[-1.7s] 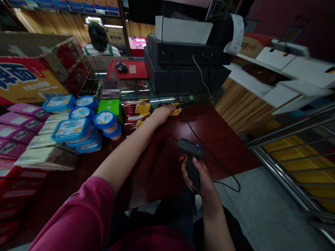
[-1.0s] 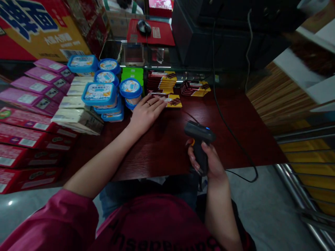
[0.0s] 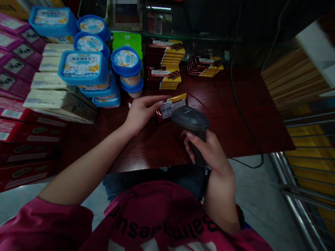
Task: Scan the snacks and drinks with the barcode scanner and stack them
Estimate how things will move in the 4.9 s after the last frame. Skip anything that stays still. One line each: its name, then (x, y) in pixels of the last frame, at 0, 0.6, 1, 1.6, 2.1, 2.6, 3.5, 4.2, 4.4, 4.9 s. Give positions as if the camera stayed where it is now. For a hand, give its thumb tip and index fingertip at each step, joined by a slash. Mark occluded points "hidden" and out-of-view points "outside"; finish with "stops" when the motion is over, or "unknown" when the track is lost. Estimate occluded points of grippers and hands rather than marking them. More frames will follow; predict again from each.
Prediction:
black barcode scanner: (193, 125) (223, 122) (224, 122) (224, 122) (223, 123) (207, 127) (201, 127) (224, 122) stops
red and yellow chocolate bar: (172, 107) (215, 68) (210, 58) (213, 57) (210, 58) (210, 58) (210, 58) hidden hidden hidden
red and yellow chocolate bar: (164, 73) hidden hidden hidden (172, 80) (172, 110) (174, 112) (224, 52) (211, 57) (213, 55)
red and yellow chocolate bar: hidden hidden hidden hidden hidden (162, 74) (162, 74) (162, 74) (162, 74) (167, 81)
left hand: (163, 102)/(168, 97) (213, 78)/(224, 77) (205, 67)/(216, 65) (201, 71)/(218, 60) (164, 92)/(174, 86) (164, 102)/(165, 86) (168, 107)/(172, 94) (211, 59)/(228, 55) (205, 64)/(217, 61) (192, 75)/(206, 60)
right hand: (186, 131)/(185, 137) (230, 126)/(209, 128) (229, 125)/(209, 128) (229, 125)/(208, 128) (228, 126)/(209, 128) (208, 134)/(194, 134) (200, 132)/(190, 134) (229, 126)/(208, 129) stops

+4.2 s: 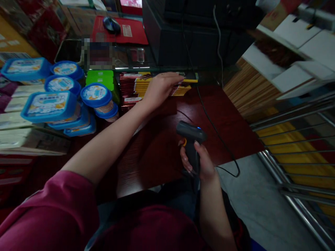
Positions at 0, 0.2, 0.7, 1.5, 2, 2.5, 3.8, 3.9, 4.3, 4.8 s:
black barcode scanner: (191, 137) (190, 138) (190, 138) (185, 141) (165, 144) (170, 142) (193, 140) stops
red and yellow chocolate bar: (132, 100) (132, 100) (138, 105) (148, 114) (150, 123) (151, 125) (178, 82) (180, 81) (179, 80) (177, 80)
left hand: (174, 85)/(186, 81) (172, 88)/(182, 85) (160, 98)/(169, 86) (137, 113)/(141, 108) (143, 117)/(147, 115) (142, 119)/(149, 114) (169, 88)/(181, 81) (172, 86)/(185, 79) (174, 87)/(183, 83) (136, 111)/(142, 98)
right hand: (194, 141)/(180, 145) (193, 140)/(180, 144) (192, 141)/(180, 145) (184, 146)/(176, 147) (156, 151)/(159, 153) (165, 149)/(164, 150) (195, 142)/(183, 146) (196, 142)/(183, 147) (196, 141)/(183, 146) (193, 142)/(181, 145)

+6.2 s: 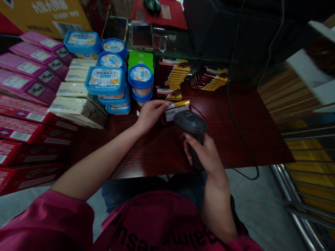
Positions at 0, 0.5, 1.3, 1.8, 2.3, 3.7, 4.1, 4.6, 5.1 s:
black barcode scanner: (192, 128) (228, 133) (228, 131) (227, 133) (228, 134) (194, 137) (228, 134) (223, 131) (223, 132)
red and yellow chocolate bar: (176, 111) (187, 99) (218, 70) (215, 70) (215, 70) (215, 70) (215, 70) hidden hidden
red and yellow chocolate bar: (168, 92) (168, 92) (168, 92) (169, 93) (170, 94) (175, 119) (197, 96) (219, 69) (220, 69)
left hand: (170, 103)/(173, 103) (176, 100)/(181, 91) (207, 77)/(217, 72) (187, 93)/(197, 82) (166, 98)/(168, 90) (174, 112)/(175, 112) (184, 101)/(194, 93) (211, 79)/(222, 75) (214, 74)/(222, 73)
right hand: (183, 133)/(184, 138) (232, 135)/(213, 137) (232, 135)/(213, 137) (232, 134)/(213, 137) (232, 135)/(213, 136) (189, 143)/(185, 145) (232, 136)/(213, 138) (228, 134)/(209, 136) (228, 134)/(209, 136)

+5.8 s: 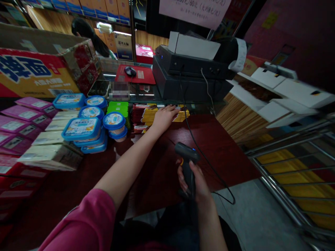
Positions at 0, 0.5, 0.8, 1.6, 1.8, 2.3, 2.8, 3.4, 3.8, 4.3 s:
black barcode scanner: (187, 158) (187, 158) (186, 158) (171, 161) (167, 161) (168, 158) (169, 162) (188, 159) (192, 159) (192, 159)
red and yellow chocolate bar: (140, 128) (145, 128) (147, 129) (155, 147) (155, 146) (156, 146) (156, 146) (164, 124) (178, 107) (179, 107)
left hand: (175, 114)/(180, 110) (142, 136)/(146, 125) (143, 138)/(147, 132) (146, 135)/(147, 143) (146, 134)/(147, 143) (147, 139)/(150, 139) (148, 139)/(150, 140) (153, 127)/(156, 123) (174, 112)/(180, 110) (174, 114)/(177, 106)
right hand: (188, 159)/(178, 163) (188, 160)/(178, 163) (188, 160)/(178, 164) (165, 165)/(167, 171) (161, 165)/(163, 170) (161, 162)/(161, 168) (161, 167)/(162, 170) (186, 162)/(181, 166) (193, 161)/(182, 165) (192, 160)/(183, 164)

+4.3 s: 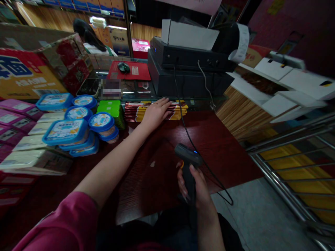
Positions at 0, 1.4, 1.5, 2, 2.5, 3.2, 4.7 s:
black barcode scanner: (188, 161) (153, 180) (154, 181) (164, 175) (184, 163) (185, 164) (156, 167)
red and yellow chocolate bar: (138, 105) (144, 147) (144, 147) (143, 151) (160, 130) (173, 125) (166, 129)
red and yellow chocolate bar: hidden (139, 106) (139, 106) (139, 106) (139, 106) (139, 106) (147, 147)
left hand: (169, 111)/(173, 103) (141, 143)/(144, 141) (140, 143)/(144, 141) (141, 148)/(144, 143) (154, 135)/(163, 131) (167, 128)/(173, 124) (144, 140)/(149, 139)
right hand: (188, 163)/(178, 166) (141, 193)/(148, 193) (142, 192)/(149, 193) (153, 185)/(158, 184) (185, 167)/(175, 170) (186, 167)/(175, 170) (147, 174)/(153, 180)

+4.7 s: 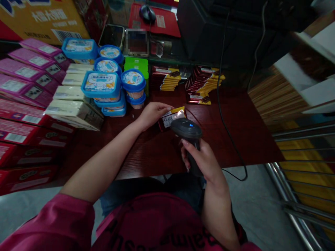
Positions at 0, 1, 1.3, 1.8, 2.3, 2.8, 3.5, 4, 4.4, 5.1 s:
black barcode scanner: (188, 135) (217, 137) (216, 137) (217, 136) (219, 138) (212, 140) (190, 136) (213, 137) (216, 134) (217, 134)
red and yellow chocolate bar: (172, 117) (201, 102) (199, 98) (201, 98) (201, 98) (201, 98) (201, 98) (201, 98) hidden hidden
red and yellow chocolate bar: (166, 71) (166, 71) (166, 71) (166, 71) (172, 79) (176, 111) (176, 118) (177, 105) (203, 99) (205, 96)
left hand: (172, 109)/(175, 109) (194, 107)/(205, 106) (198, 103)/(205, 101) (181, 85)/(189, 75) (172, 83)/(178, 78) (171, 108)/(172, 102) (174, 112)/(176, 107) (172, 105)/(176, 97) (199, 105)/(210, 104) (190, 94)/(202, 85)
right hand: (180, 140)/(182, 146) (222, 140)/(206, 143) (220, 139)/(205, 143) (221, 139)/(205, 142) (223, 140)/(205, 142) (214, 143)/(200, 145) (182, 142)/(184, 147) (214, 139)/(200, 141) (220, 137)/(203, 140) (221, 136)/(204, 139)

